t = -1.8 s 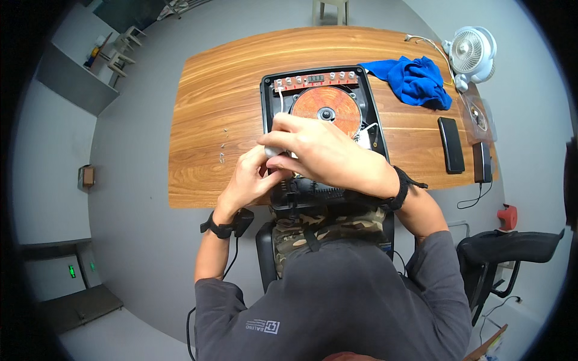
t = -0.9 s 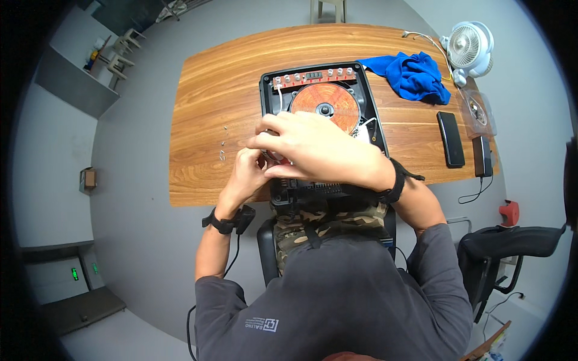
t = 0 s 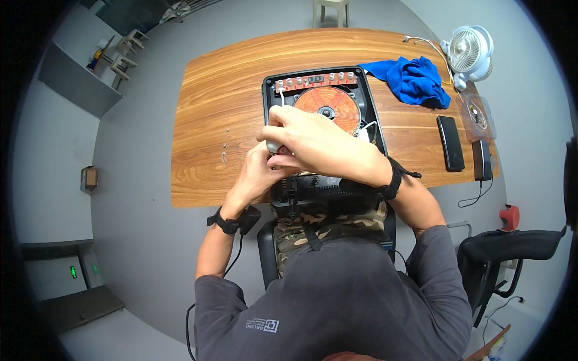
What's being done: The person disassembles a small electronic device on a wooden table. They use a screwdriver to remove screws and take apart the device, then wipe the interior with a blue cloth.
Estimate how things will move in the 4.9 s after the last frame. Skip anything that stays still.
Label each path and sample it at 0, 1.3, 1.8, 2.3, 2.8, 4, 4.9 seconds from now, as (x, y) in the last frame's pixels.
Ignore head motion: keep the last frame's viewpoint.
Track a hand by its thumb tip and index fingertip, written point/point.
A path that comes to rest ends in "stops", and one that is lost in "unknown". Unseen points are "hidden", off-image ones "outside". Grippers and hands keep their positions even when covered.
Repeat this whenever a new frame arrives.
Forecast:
red-handled screwdriver: (277, 150) (284, 151) (279, 148) (284, 148) (285, 147) (284, 145) (289, 130)
right hand: (276, 161)/(262, 135) (286, 155)/(269, 136) (287, 154)/(268, 129) (290, 154)/(276, 120) (289, 156)/(276, 118) (287, 152)/(271, 110) (291, 133)/(281, 86)

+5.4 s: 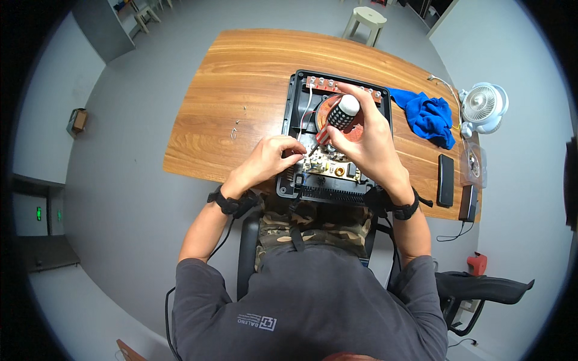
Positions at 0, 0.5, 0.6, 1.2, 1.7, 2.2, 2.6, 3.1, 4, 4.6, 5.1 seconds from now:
red-handled screwdriver: (328, 130) (323, 145) (324, 144) (333, 143) (343, 142) (351, 140) (410, 127) (411, 158) stops
left hand: (300, 157)/(302, 150) (300, 175)/(303, 167) (301, 176)/(303, 168) (293, 165)/(291, 161) (242, 116)/(239, 117) (243, 115)/(241, 113) (246, 115)/(243, 113) (281, 130)/(281, 124) (301, 157)/(302, 149) stops
right hand: (331, 129)/(341, 85) (328, 151)/(330, 108) (328, 152)/(330, 108) (333, 148)/(338, 103) (338, 146)/(344, 101) (344, 142)/(354, 96) (408, 110)/(416, 94) (408, 141)/(417, 130) (402, 134)/(412, 123) (315, 181)/(313, 165) (316, 182)/(311, 162)

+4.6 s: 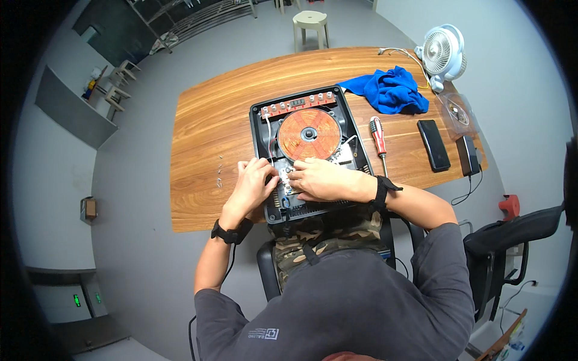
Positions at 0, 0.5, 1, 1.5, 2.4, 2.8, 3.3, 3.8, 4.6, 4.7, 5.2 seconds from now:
left hand: (278, 179)/(274, 176) (280, 178)/(277, 176) (280, 178)/(276, 175) (272, 170)/(269, 167) (278, 182)/(276, 180) (280, 184)/(278, 182) (279, 182)/(278, 180) (276, 194)/(273, 191) (283, 200)/(288, 174) (288, 203)/(290, 173) (297, 194)/(293, 168)
right hand: (301, 199)/(294, 185) (303, 199)/(292, 183) (304, 200)/(293, 184) (302, 199)/(293, 185) (302, 198)/(292, 185) (302, 199)/(293, 185) (301, 199)/(300, 186) (301, 199)/(299, 187) (323, 157)/(306, 110) (320, 162)/(303, 111) (312, 137)/(309, 105)

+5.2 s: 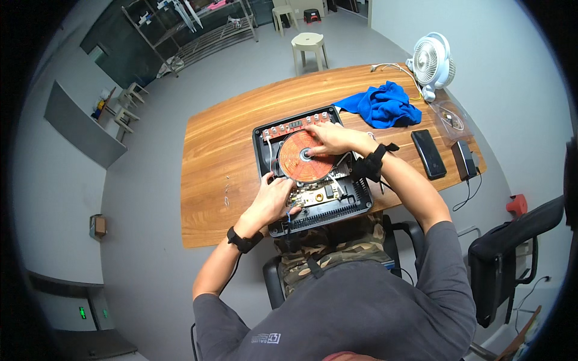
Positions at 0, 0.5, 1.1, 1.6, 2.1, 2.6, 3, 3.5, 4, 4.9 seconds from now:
round copper induction coil: (306, 155) (309, 153) (285, 150) (248, 148) (296, 147) (319, 156) (316, 158) (315, 160) (316, 156) (274, 153)
main circuit board: (314, 194) (314, 193) (292, 196) (257, 192) (307, 193) (326, 197) (324, 197) (320, 199) (320, 199) (281, 199)
left hand: (299, 209)/(294, 186) (295, 208)/(288, 185) (274, 210)/(258, 186) (246, 209)/(230, 187) (290, 208)/(276, 182) (308, 211)/(297, 189) (307, 214)/(289, 204) (277, 209)/(264, 210) (286, 218)/(291, 180) (266, 213)/(257, 182)
right hand: (310, 156)/(307, 126) (316, 127)/(315, 126) (298, 116)/(296, 119) (257, 113)/(258, 115) (308, 112)/(308, 117) (332, 126)/(330, 125) (326, 127)/(324, 128) (325, 129)/(324, 129) (327, 124)/(323, 124) (297, 116)/(293, 119)

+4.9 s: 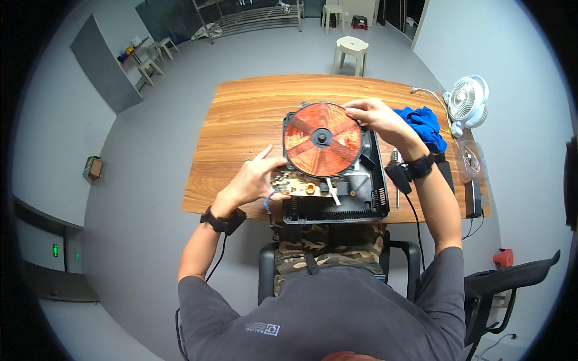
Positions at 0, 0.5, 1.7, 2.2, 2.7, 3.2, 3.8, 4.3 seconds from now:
red-handled screwdriver: (396, 166) (396, 166) (396, 166) (396, 166) (396, 166) (399, 172) (407, 162) (384, 113)
round copper induction coil: (322, 138) (254, 141) (254, 158) stops
main circuit board: (309, 186) (249, 182) (252, 194) (254, 192) (254, 186) stops
left hand: (285, 196)/(285, 163) (236, 196)/(231, 167) (239, 210)/(238, 183) (236, 211)/(238, 184) (241, 182)/(247, 164) (308, 155)/(313, 146) (339, 149)/(342, 140) (339, 150)/(341, 141)
right hand: (345, 112)/(339, 113) (267, 115)/(266, 118) (261, 137)/(262, 135) (267, 130)/(269, 127) (362, 138)/(363, 134) (394, 152)/(406, 150) (404, 150)/(412, 146) (377, 113)/(384, 95)

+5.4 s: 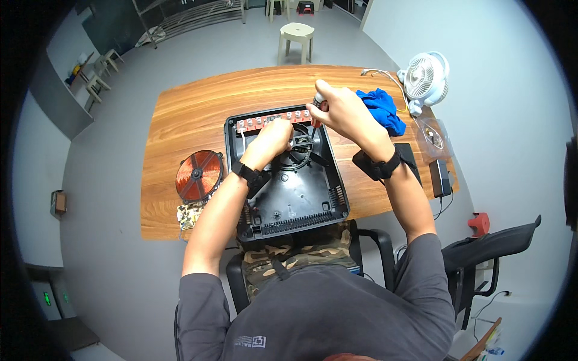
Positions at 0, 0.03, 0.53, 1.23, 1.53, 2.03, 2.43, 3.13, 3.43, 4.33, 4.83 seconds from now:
right hand: (310, 106)/(323, 97) (308, 106)/(322, 97) (312, 103)/(320, 95) (307, 107)/(311, 101) (306, 104)/(309, 106) (312, 103)/(320, 100) (313, 110)/(314, 103) (308, 105)/(316, 93) (304, 105)/(312, 97) (313, 104)/(318, 92) (303, 110)/(306, 99)

